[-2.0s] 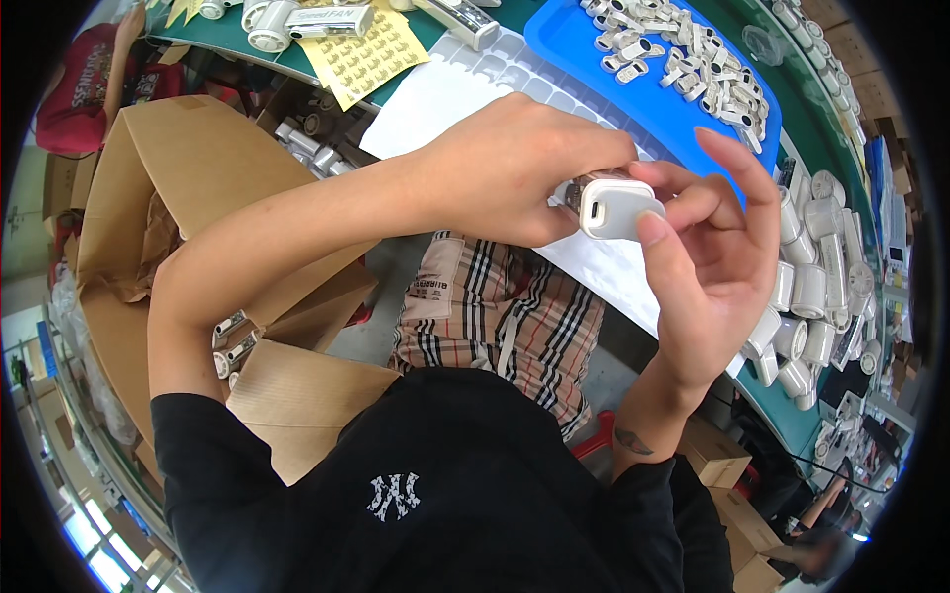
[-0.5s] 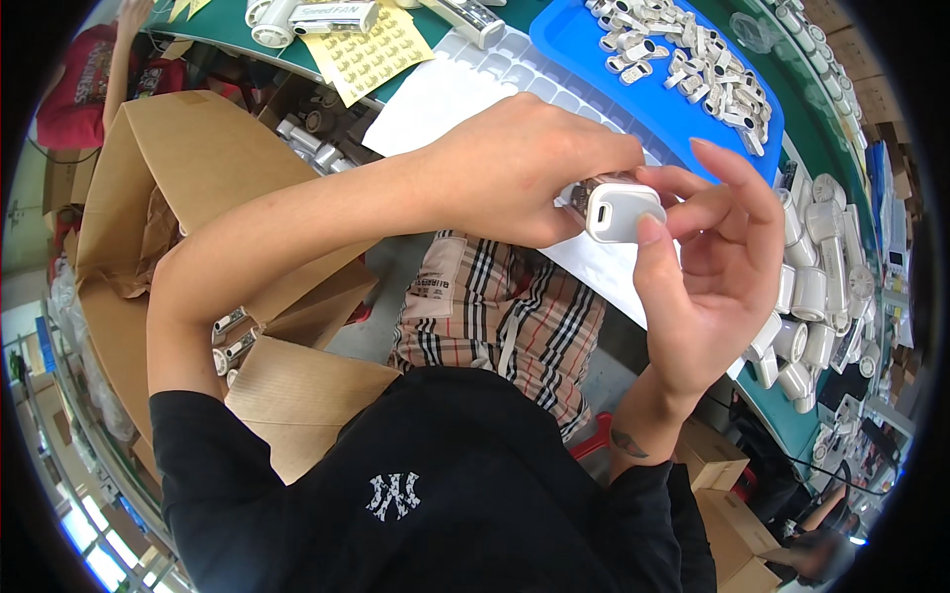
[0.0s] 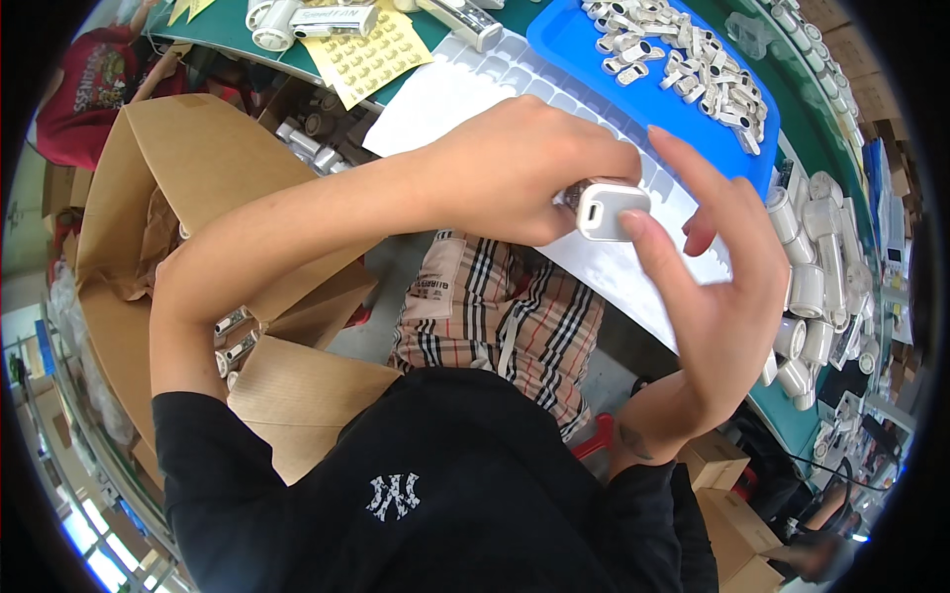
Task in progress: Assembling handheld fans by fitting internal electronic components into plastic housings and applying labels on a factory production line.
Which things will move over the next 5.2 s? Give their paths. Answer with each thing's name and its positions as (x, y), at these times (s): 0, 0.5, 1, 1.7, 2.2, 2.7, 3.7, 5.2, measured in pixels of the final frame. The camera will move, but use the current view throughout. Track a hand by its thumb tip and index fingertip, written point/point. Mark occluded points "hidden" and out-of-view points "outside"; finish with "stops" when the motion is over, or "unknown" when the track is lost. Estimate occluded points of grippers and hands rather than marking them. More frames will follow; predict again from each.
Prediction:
white handheld fan: (597, 208) (569, 101) (205, 8) (221, 17) (223, 3) stops
grey end label sticker: (615, 213) (594, 89) (209, 8) hidden hidden hidden hidden hidden
white handheld fan: hidden outside outside outside outside outside outside (851, 175)
white handheld fan: hidden outside outside outside outside outside outside (765, 155)
left hand: (576, 209)/(614, 187) (547, 142)/(569, 94) (214, 22)/outside (208, 37)/(219, 7) outside outside outside (831, 172)/(869, 187)
right hand: (647, 229)/(661, 144) (656, 189)/(638, 159) (686, 248)/(679, 228) (691, 126)/(687, 105) (672, 130)/(668, 92) (666, 150)/(665, 107) (665, 130)/(670, 103) (645, 93)/(637, 80)

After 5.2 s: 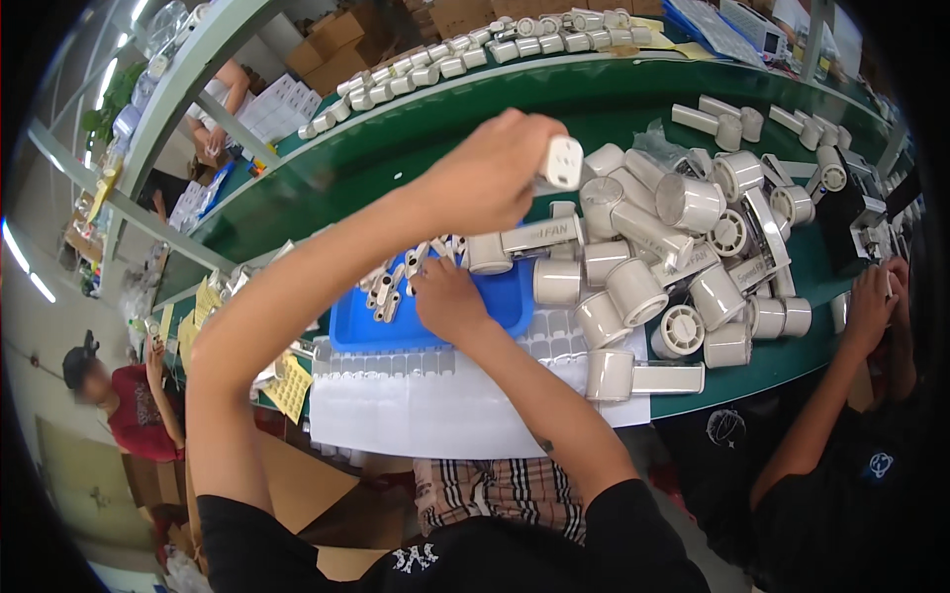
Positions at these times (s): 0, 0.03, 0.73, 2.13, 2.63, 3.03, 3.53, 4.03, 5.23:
white handheld fan: (552, 163) (543, 156) (380, 426) (399, 394) (398, 394) (409, 406) (404, 400) (398, 406) (398, 409)
white panel with black dot: hidden hidden (431, 263) (406, 388) (397, 389) (409, 415) (405, 409) stops
left hand: (529, 201)/(565, 148) (519, 188)/(549, 133) (398, 435)/(401, 391) (400, 405)/(388, 386) (396, 401)/(389, 382) (402, 422)/(389, 399) (400, 411)/(388, 382) (395, 415)/(389, 387) (401, 414)/(399, 382)
right hand: (423, 295)/(417, 288) (424, 297)/(419, 291) (445, 285)/(428, 268) (419, 395)/(405, 384) (405, 394)/(403, 380) (424, 420)/(405, 385) (415, 410)/(405, 378) (405, 419)/(399, 380) (476, 348)/(474, 335)

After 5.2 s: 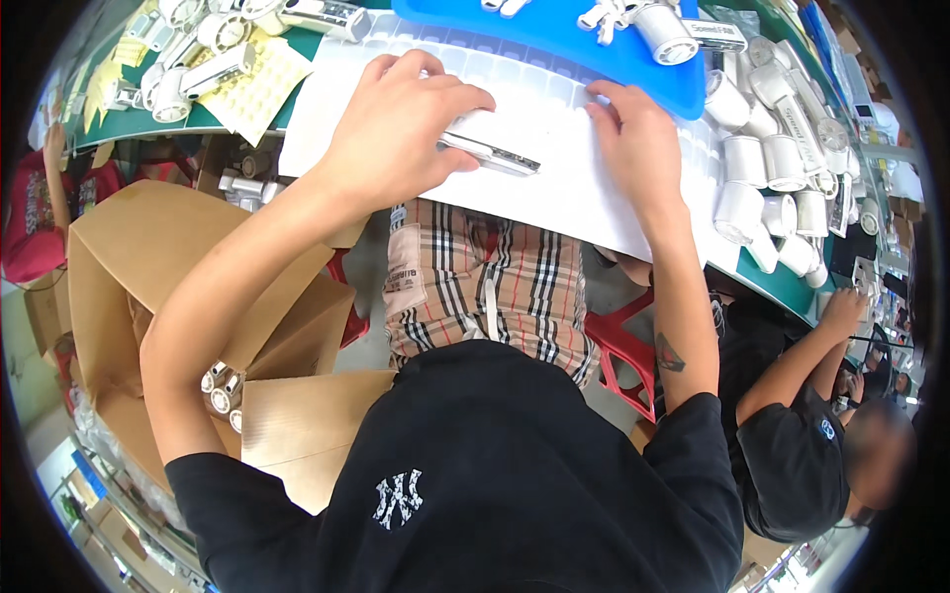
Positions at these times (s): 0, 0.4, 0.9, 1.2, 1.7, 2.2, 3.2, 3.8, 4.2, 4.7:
white handheld fan: (468, 145) (529, 120) (428, 142) (414, 135) (410, 136) (410, 135) (402, 137) hidden (111, 47) (136, 76)
grey end label sticker: hidden (579, 103) (556, 146) (506, 127) (492, 126) (482, 123) (488, 120) hidden hidden hidden
left hand: (458, 155)/(484, 104) (482, 162)/(517, 87) (506, 160)/(501, 106) (497, 147)/(498, 91) (493, 147)/(497, 90) (497, 144)/(498, 89) (489, 139)/(491, 91) (139, 23)/(154, 4) (122, 63)/(111, 43) (145, 79)/(133, 68)
right hand: (595, 107)/(591, 92) (581, 115)/(577, 101) (569, 144)/(608, 67) (520, 136)/(558, 30) (506, 138)/(546, 34) (500, 135)/(537, 33) (533, 107)/(543, 29) (656, 128)/(632, 102) (698, 152)/(686, 126) (722, 62)/(700, 20)

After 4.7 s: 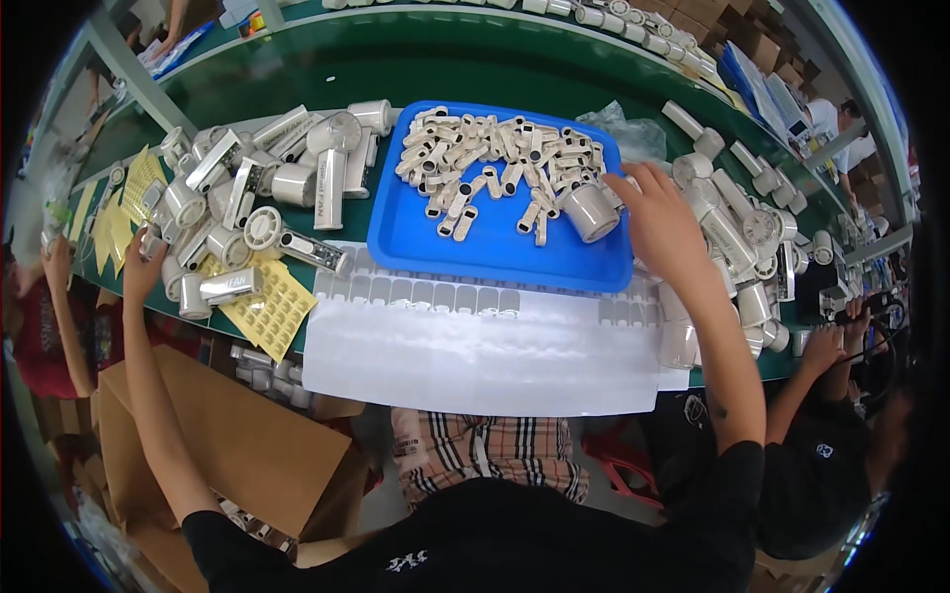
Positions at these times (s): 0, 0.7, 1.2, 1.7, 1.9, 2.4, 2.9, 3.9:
white handheld fan: (153, 242) (141, 264) hidden hidden hidden hidden hidden hidden
white handheld fan: (606, 205) (501, 323) (463, 333) (469, 333) (465, 328) (482, 346) (470, 310) (459, 314)
clear plastic bag: (626, 133) (626, 133) (613, 90) (556, 104) (528, 82) stops
white panel with black dot: hidden hidden hidden hidden hidden hidden (549, 221) (500, 304)
left hand: (160, 243)/(147, 227) (448, 370)/(464, 285) (434, 363)/(422, 301) (436, 361)/(433, 297) (433, 358)/(422, 291) (446, 372)/(440, 305) (441, 349)/(426, 279) (443, 346)/(431, 289)
right hand: (639, 207)/(614, 175) (509, 345)/(493, 309) (634, 74)/(632, 69) (532, 76)/(530, 54) (530, 113)/(521, 81) (564, 146)/(562, 132) (561, 228)/(545, 215) (514, 315)/(502, 295)

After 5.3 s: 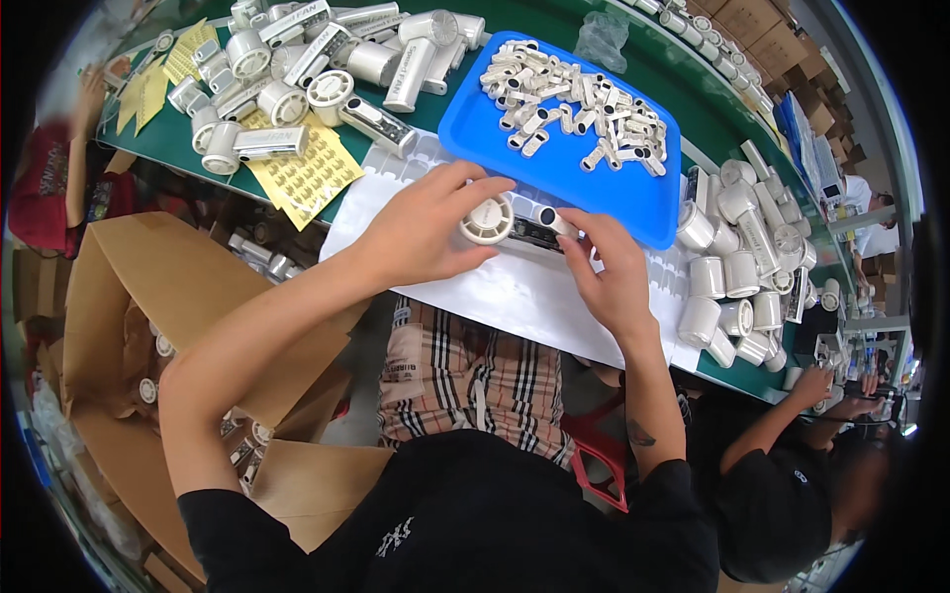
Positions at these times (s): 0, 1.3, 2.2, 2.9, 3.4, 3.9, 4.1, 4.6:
white handheld fan: (517, 225) (530, 257) (472, 252) (498, 259) (517, 247) (523, 248) (521, 248) (490, 228)
white panel with black dot: (557, 222) (525, 242) (465, 281) (507, 247) (539, 236) (532, 238) (528, 241) (504, 223)
left hand: (490, 252)/(503, 192) (499, 255)/(502, 223) (454, 273)/(479, 242) (486, 272)/(495, 238) (493, 260)/(501, 226) (498, 258)/(512, 225) (500, 259)/(513, 224) (482, 241)/(491, 212)
right hand: (566, 240)/(565, 212) (557, 249)/(525, 235) (494, 288)/(468, 267) (512, 258)/(497, 236) (549, 252)/(540, 226) (549, 254)/(534, 229) (544, 254)/(529, 231) (521, 240)/(520, 212)

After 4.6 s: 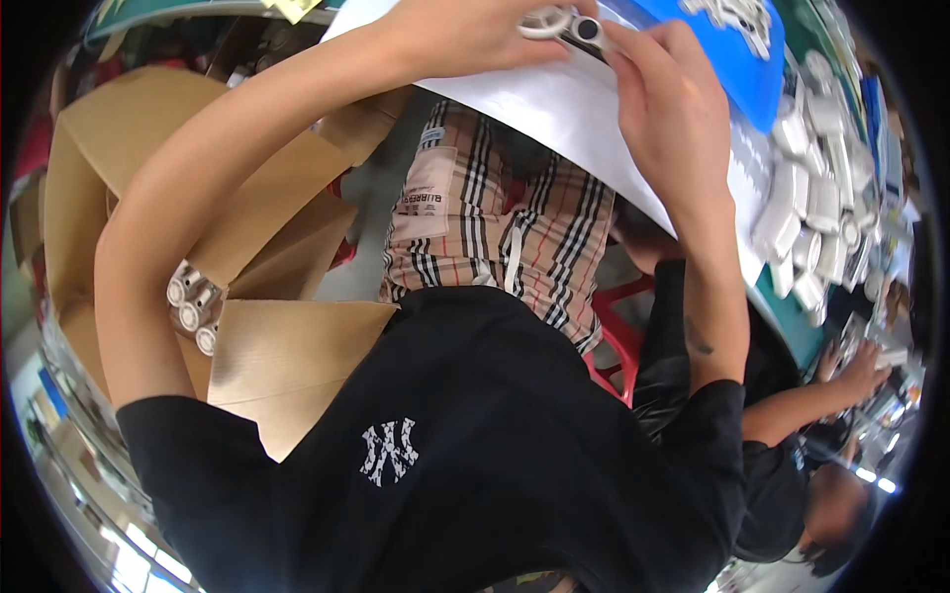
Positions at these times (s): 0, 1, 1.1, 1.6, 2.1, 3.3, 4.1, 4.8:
white handheld fan: (576, 33) (590, 32) (603, 50) (610, 78) (596, 74) (588, 62) outside outside
white panel with black dot: (595, 33) (591, 29) (596, 46) (602, 87) (582, 80) (580, 80) outside hidden
left hand: (561, 47)/(581, 14) (558, 39)/(586, 10) (595, 58)/(615, 33) (576, 84)/(593, 54) (571, 70)/(597, 28) (565, 75)/(553, 34) outside (539, 23)/outside
right hand: (615, 60)/(620, 26) (620, 57)/(616, 30) (615, 74)/(623, 25) (611, 110)/(615, 44) (592, 97)/(605, 33) (588, 88)/(598, 31) (735, 136)/(737, 114) (723, 160)/(728, 142)

